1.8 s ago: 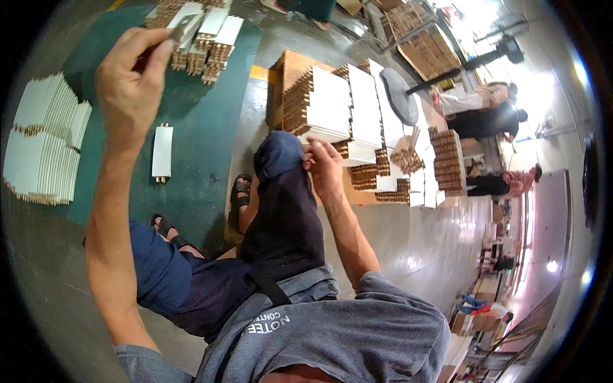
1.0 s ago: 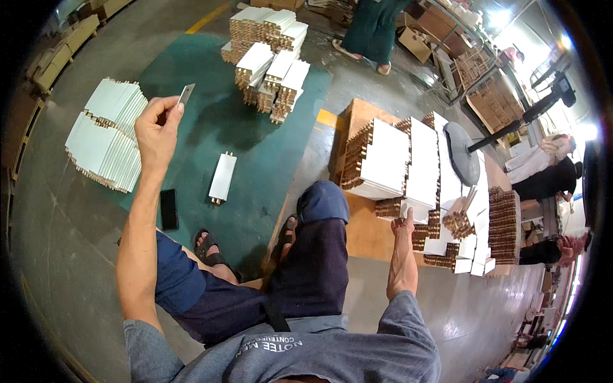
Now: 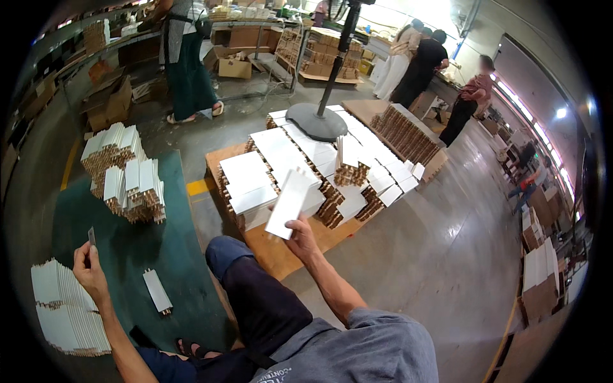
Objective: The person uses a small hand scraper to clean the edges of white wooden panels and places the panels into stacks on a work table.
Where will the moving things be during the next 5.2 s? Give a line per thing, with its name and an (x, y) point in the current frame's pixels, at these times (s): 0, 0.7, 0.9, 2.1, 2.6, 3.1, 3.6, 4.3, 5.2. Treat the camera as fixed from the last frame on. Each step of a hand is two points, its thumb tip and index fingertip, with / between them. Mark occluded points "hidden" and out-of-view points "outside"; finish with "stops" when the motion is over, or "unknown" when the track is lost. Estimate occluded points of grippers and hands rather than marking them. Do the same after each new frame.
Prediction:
small metal scraper blade: (92, 237) hidden hidden (116, 236) (166, 258) (178, 263) (128, 235) (127, 249) (149, 248)
white wooden panel with dowels: (288, 204) (155, 233) (148, 245) (147, 260) (150, 250) (154, 245) (150, 256) (157, 260) (164, 259)
left hand: (90, 247)/(90, 244) (101, 254)/(98, 252) (105, 254)/(100, 251) (114, 242)/(114, 238) (161, 263)/(161, 255) (171, 272)/(173, 262) (131, 247)/(131, 242) (128, 259)/(129, 256) (149, 263)/(151, 253)
right hand: (289, 224)/(280, 203) (160, 223)/(142, 237) (156, 234)/(143, 246) (161, 245)/(146, 261) (168, 236)/(153, 251) (168, 233)/(154, 245) (162, 242)/(148, 255) (163, 244)/(150, 250) (167, 236)/(149, 248)

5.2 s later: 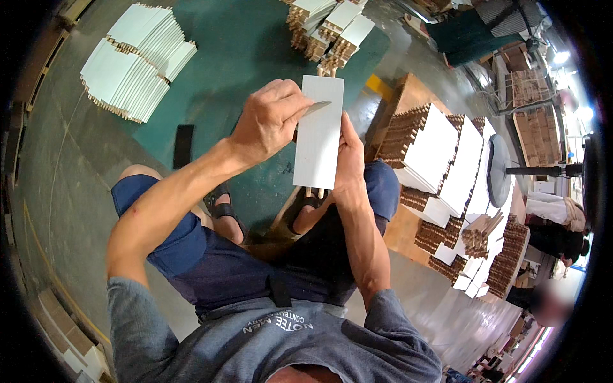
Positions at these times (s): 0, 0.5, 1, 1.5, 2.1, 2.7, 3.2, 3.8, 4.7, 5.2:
small metal scraper blade: (319, 105) (326, 157) (320, 144) hidden hidden (261, 32) (255, 14) (238, 44) (272, 47) (271, 61)
white wooden panel with dowels: (319, 132) (317, 128) (316, 131) (293, 150) (266, 127) (245, 124) stops
white wooden panel with dowels: hidden hidden hidden hidden hidden hidden (438, 212) (434, 210) (441, 202) (311, 120)
left hand: (299, 118)/(314, 112) (310, 157)/(319, 153) (309, 151)/(311, 148) (344, 241)/(346, 225) (314, 180)/(316, 157) (248, 44)/(254, 36) (245, 31)/(247, 19) (228, 56)/(228, 47) (258, 60)/(258, 53) (255, 72)/(260, 64)
right hand: (345, 113)/(313, 101) (340, 110)/(307, 100) (340, 113)/(312, 103) (298, 133)/(298, 141) (265, 115)/(286, 114) (278, 145)/(279, 142) (421, 212)/(415, 212) (430, 205)/(420, 209) (442, 224)/(438, 198) (340, 123)/(305, 109)

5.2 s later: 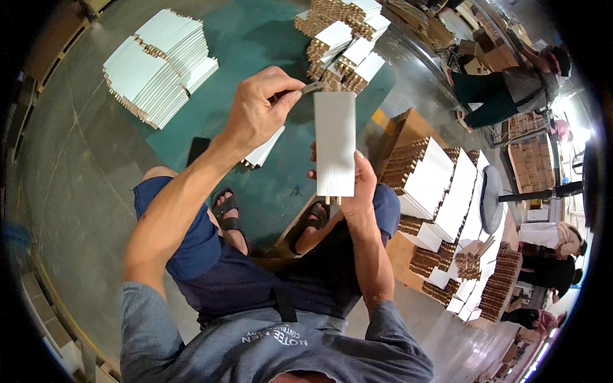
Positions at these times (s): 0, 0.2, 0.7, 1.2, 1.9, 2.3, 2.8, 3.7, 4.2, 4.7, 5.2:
small metal scraper blade: (311, 88) (319, 92) (341, 157) (347, 175) (350, 179) (320, 76) (319, 90) (318, 114) (327, 134) (330, 137) (333, 139)
white wooden panel with dowels: (335, 144) (324, 148) (336, 145) (338, 142) (339, 141) (327, 152) (345, 147) (318, 162) (324, 160) (330, 154) (325, 161)
left hand: (297, 96)/(301, 89) (304, 98)/(308, 91) (322, 159)/(333, 154) (331, 177)/(344, 172) (336, 185)/(344, 181) (307, 86)/(311, 80) (340, 221)/(353, 216) (305, 119)/(311, 115) (313, 142)/(326, 136) (326, 195)/(335, 192) (324, 141)/(329, 136)
right hand: (358, 148)/(329, 134) (348, 147)/(314, 139) (358, 147)/(332, 139) (360, 145)/(332, 135) (356, 140)/(332, 131) (344, 148)/(313, 142) (362, 141)/(334, 133) (338, 149)/(309, 143) (342, 147)/(315, 142) (345, 143)/(320, 132) (344, 148)/(317, 140)

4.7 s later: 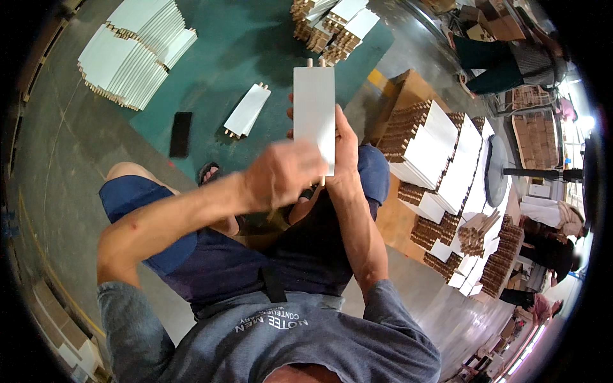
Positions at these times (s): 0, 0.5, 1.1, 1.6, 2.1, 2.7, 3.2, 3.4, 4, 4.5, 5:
small metal scraper blade: (313, 101) (316, 103) (321, 123) (299, 68) (310, 95) (323, 96) (342, 98) (330, 92) (250, 28) outside (211, 18)
white wooden panel with dowels: (314, 121) (309, 130) (313, 124) (310, 131) (310, 132) (296, 134) (260, 114) (265, 111) (248, 107) stops
left hand: (311, 169)/(322, 165) (306, 106)/(312, 99) (305, 129)/(317, 122) (290, 75)/(294, 71) (291, 97)/(296, 90) (324, 235)/(315, 226) (331, 153)/(323, 148) (320, 147)/(314, 144) (250, 4)/outside (229, 16)/(239, 7) (208, 26)/(215, 20)
right hand: (334, 106)/(303, 96) (332, 113)/(300, 105) (333, 112)/(306, 101) (333, 111)/(299, 104) (331, 113)/(300, 109) (310, 118)/(300, 122) (261, 101)/(277, 104) (263, 100)/(288, 100) (295, 134)/(295, 131) (423, 207)/(417, 207) (424, 201)/(415, 204)

